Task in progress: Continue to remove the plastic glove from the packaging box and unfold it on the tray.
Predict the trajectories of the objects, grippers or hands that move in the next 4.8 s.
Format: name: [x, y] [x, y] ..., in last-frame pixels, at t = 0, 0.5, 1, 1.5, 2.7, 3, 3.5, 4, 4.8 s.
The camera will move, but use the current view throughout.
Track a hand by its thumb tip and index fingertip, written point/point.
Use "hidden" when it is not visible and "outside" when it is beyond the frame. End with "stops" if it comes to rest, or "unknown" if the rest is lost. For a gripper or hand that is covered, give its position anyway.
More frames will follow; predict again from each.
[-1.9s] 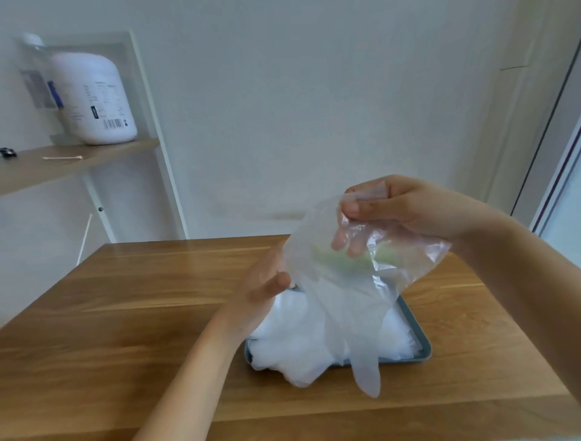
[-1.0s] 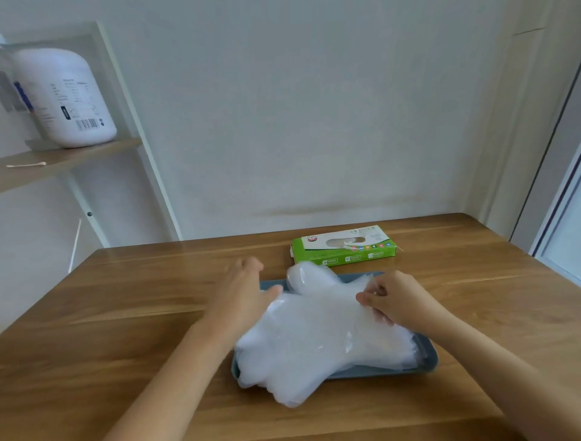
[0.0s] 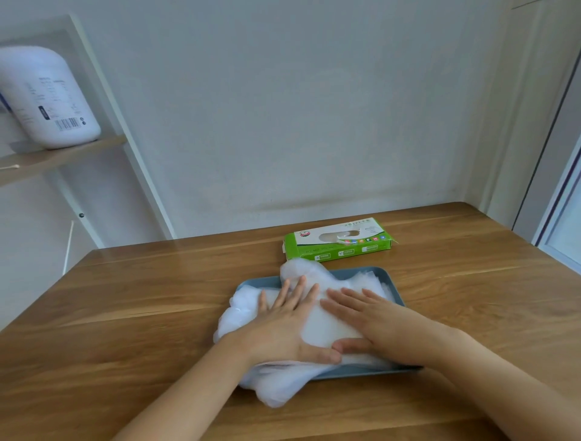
clear plastic glove: hidden hidden hidden hidden [349, 219] [352, 206] [352, 223] [353, 213] [356, 217]
left hand: [338, 358]/[318, 282] [283, 307]/[274, 279] [297, 243]/[304, 232] [304, 249]/[310, 232] [305, 250]/[308, 235] [304, 250]/[309, 235] [299, 232]/[301, 224] [344, 206]/[339, 200] [330, 231]/[347, 224]
right hand: [331, 344]/[317, 293] [354, 298]/[347, 277] [335, 230]/[340, 241] [330, 240]/[330, 241] [350, 204]/[346, 208] [359, 194]/[357, 197] [352, 209]/[352, 198] [353, 196]/[349, 201] [375, 186]/[370, 194]

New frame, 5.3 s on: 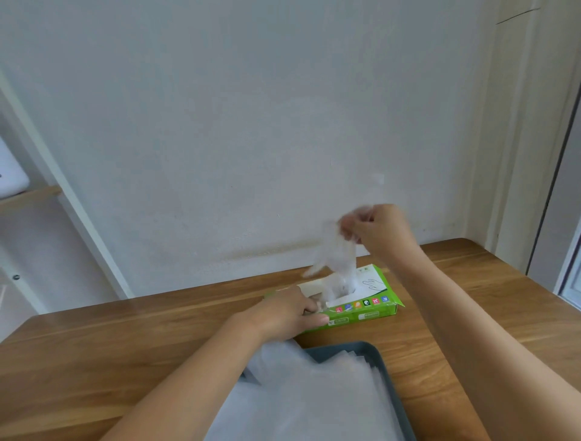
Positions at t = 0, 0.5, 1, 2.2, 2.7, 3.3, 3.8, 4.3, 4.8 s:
clear plastic glove: [338, 255] [366, 281] [314, 360] [180, 407] [259, 422] [298, 430] outside stops
left hand: [327, 317]/[297, 323] [286, 224]/[296, 250] [277, 334]/[287, 368] [75, 404]/outside [210, 386]/[192, 415] [278, 372]/[276, 344] outside/[280, 373] outside/[240, 380] [207, 418]/[212, 359]
right hand: [346, 225]/[343, 238] [325, 214]/[325, 234] [285, 332]/[298, 338] [187, 273]/[172, 367] [305, 376]/[330, 417] [336, 376]/[348, 392] [281, 421]/[259, 380] outside/[318, 373] [323, 380]/[344, 362]

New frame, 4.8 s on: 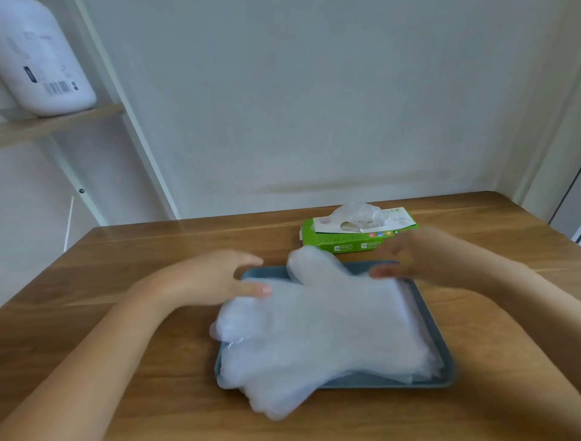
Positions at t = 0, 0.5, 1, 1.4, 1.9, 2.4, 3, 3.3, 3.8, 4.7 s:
clear plastic glove: [354, 216] [354, 216] [368, 197] [373, 179] [352, 236] [344, 289] [328, 287] [363, 323] [305, 293] [318, 320]
left hand: [274, 290]/[269, 259] [346, 242]/[347, 229] [347, 254]/[351, 236] [365, 225]/[351, 214] [334, 227]/[349, 229] [315, 263]/[327, 264] [265, 278]/[258, 252] [342, 272]/[311, 188] [242, 260]/[251, 290] [268, 251]/[264, 246]
right hand: [365, 275]/[381, 266] [351, 207]/[361, 197] [372, 156]/[372, 167] [367, 136]/[361, 156] [355, 183]/[354, 205] [337, 278]/[326, 250] [353, 212]/[355, 238] [284, 247]/[300, 254] [310, 196]/[302, 231] [362, 267]/[370, 282]

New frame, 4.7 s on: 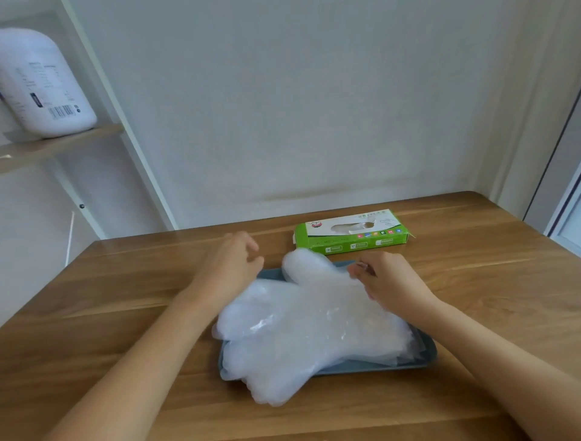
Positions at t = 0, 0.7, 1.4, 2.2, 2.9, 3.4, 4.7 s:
clear plastic glove: [313, 320] [323, 327] stops
clear plastic glove: hidden hidden hidden hidden [352, 227] [357, 222] [331, 238]
left hand: [263, 255]/[260, 251] [339, 319]/[321, 278] [277, 321]/[276, 279] [332, 257]/[335, 238] [335, 266]/[337, 239] [336, 267]/[338, 239] [305, 207]/[319, 220]
right hand: [351, 266]/[359, 280] [333, 317]/[318, 278] [367, 324]/[348, 278] [334, 236]/[337, 236] [362, 209]/[360, 215] [350, 213]/[359, 204] [344, 219]/[331, 223]

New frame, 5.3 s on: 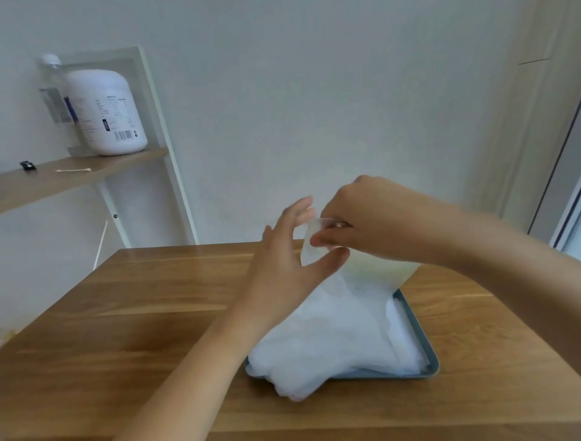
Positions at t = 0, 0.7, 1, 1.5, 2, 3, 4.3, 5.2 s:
clear plastic glove: [350, 286] [297, 275] [307, 312] [321, 348] [331, 342] stops
left hand: [348, 248]/[320, 198] [257, 246]/[256, 269] [289, 264]/[287, 277] [301, 262]/[299, 251] [350, 335]/[340, 298] [302, 340]/[284, 287] [343, 266]/[339, 248] [364, 241]/[356, 232]
right hand: [308, 233]/[347, 243] [313, 227]/[313, 257] [346, 265]/[351, 289] [372, 293]/[388, 315] [357, 308]/[355, 288] [377, 360]/[367, 299] [367, 244]/[369, 246] [363, 232]/[363, 235]

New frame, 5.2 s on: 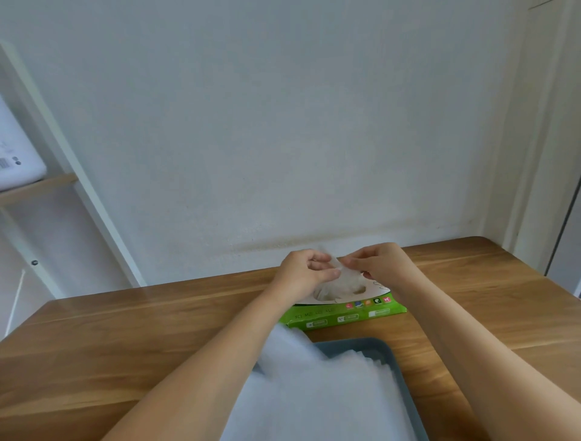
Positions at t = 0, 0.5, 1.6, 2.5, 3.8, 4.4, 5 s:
clear plastic glove: [338, 277] [346, 274] [387, 217] [299, 332] [266, 440] [286, 437] [280, 440]
left hand: [341, 273]/[332, 259] [336, 298]/[320, 293] [344, 281]/[347, 278] [258, 312]/[260, 303] [176, 402]/[171, 393] [304, 428]/[289, 372] outside/[251, 381]
right hand: [340, 260]/[341, 264] [372, 248]/[365, 259] [397, 160]/[385, 165] [354, 301]/[300, 314] [346, 398]/[348, 415] [365, 402]/[346, 406] outside/[305, 391]

